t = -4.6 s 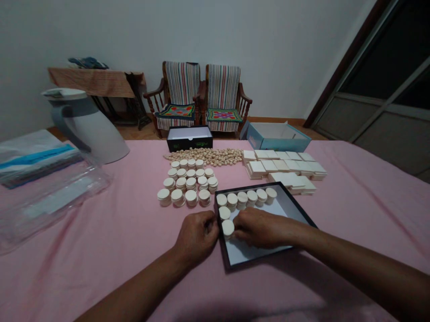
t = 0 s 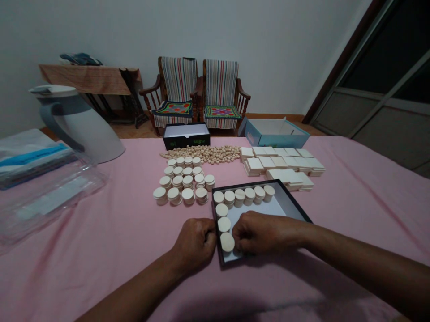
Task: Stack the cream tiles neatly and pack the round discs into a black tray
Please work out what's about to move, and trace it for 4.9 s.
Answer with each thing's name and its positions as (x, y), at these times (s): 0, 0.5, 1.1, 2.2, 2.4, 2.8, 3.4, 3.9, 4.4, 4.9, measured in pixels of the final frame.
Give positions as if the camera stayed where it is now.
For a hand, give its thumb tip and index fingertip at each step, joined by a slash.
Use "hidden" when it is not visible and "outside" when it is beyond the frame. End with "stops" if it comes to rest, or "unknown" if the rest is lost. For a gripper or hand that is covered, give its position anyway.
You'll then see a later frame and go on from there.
stack of cream discs: (210, 182) (210, 182) (210, 182) (224, 182) (227, 182) (244, 224) (247, 223) (244, 221) (232, 210) (232, 210)
left hand: (210, 236)/(209, 245) (209, 236)/(209, 244) (198, 216)/(201, 224) (199, 218)/(203, 226) (199, 218)/(203, 225) (200, 218)/(204, 225) (201, 217)/(205, 224) (201, 218)/(205, 225) (206, 223)/(209, 231) (206, 222)/(209, 230)
right hand: (249, 245)/(247, 256) (243, 228)/(243, 236) (216, 182)/(212, 175) unknown

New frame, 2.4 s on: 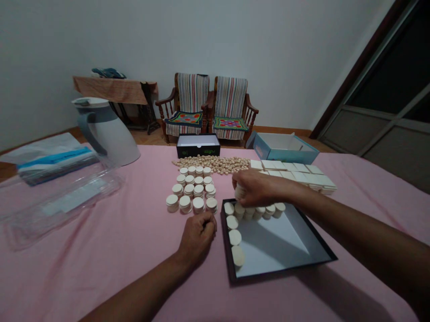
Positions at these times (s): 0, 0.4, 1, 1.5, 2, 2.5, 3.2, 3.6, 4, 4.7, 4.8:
stack of cream discs: (239, 193) (255, 238) (258, 237) (255, 235) (243, 222) stops
right hand: (245, 201)/(238, 192) (265, 246)/(248, 228) (278, 240)/(271, 239) (279, 253)/(261, 257) (261, 238)/(246, 240) (260, 232)/(256, 236) (263, 238)/(257, 243) (261, 242)/(249, 241) (265, 247)/(248, 246) (250, 206)/(240, 207) (239, 188)/(231, 188)

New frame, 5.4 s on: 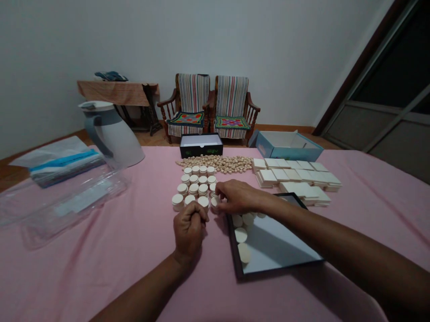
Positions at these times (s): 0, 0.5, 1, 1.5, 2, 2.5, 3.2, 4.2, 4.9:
stack of cream discs: (215, 204) (212, 203) (217, 199) (224, 194) (265, 232) (258, 236) (252, 235) (253, 234) (252, 238)
left hand: (200, 216)/(203, 221) (193, 210)/(197, 213) (195, 211)/(199, 215) (198, 213)/(202, 217) (209, 223)/(215, 229) (209, 223)/(216, 229) (220, 241)/(228, 249) (220, 242)/(227, 250) (199, 215)/(206, 219)

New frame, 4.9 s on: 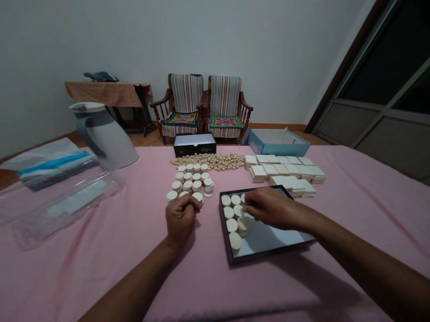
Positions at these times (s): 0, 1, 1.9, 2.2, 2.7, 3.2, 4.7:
stack of cream discs: (198, 197) (192, 198) (193, 198) (193, 198) (220, 204) (255, 212) (249, 240)
left hand: (192, 208)/(199, 212) (172, 197)/(178, 196) (172, 198)/(179, 197) (173, 198)/(179, 197) (174, 197)/(180, 197) (183, 203)/(190, 203) (212, 244)/(223, 251)
right hand: (246, 208)/(252, 216) (188, 202)/(190, 194) (189, 205)/(190, 200) (194, 205)/(191, 201) unknown

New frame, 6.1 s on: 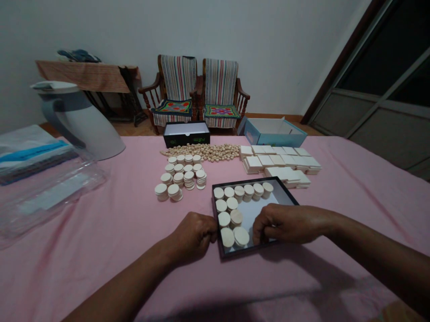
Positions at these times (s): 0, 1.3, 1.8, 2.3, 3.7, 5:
left hand: (202, 239)/(213, 245) (202, 238)/(212, 245) (203, 238)/(213, 245) (193, 214)/(199, 217) (185, 204)/(189, 205) (185, 204)/(190, 206)
right hand: (272, 236)/(257, 252) (259, 231)/(255, 239) (256, 244)/(258, 254) (242, 197)/(238, 203) (197, 191)/(202, 178) (203, 186)/(205, 181)

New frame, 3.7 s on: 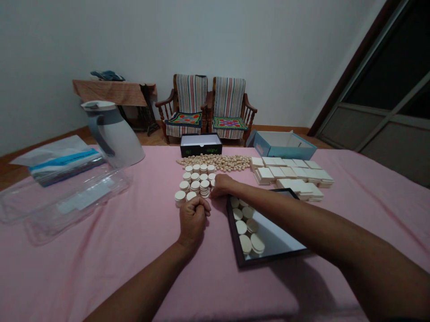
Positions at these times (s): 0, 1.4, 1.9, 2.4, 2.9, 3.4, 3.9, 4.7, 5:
stack of cream discs: (214, 184) (217, 182) (265, 202) (262, 222) (265, 222) (259, 215) stops
left hand: (204, 210)/(208, 211) (205, 210)/(209, 212) (207, 212)/(210, 212) (208, 211)/(211, 213) (209, 212)/(212, 213) (213, 215)/(217, 217) (221, 231)/(230, 237) (236, 219)/(227, 235) (235, 223)/(228, 235)
right hand: (212, 198)/(216, 186) (219, 193)/(221, 189) (272, 211)/(267, 206) (267, 228)/(259, 218) (286, 230)/(286, 235) (269, 224)/(273, 235) (269, 222)/(269, 224) (301, 207)/(301, 208) (300, 208)/(297, 209)

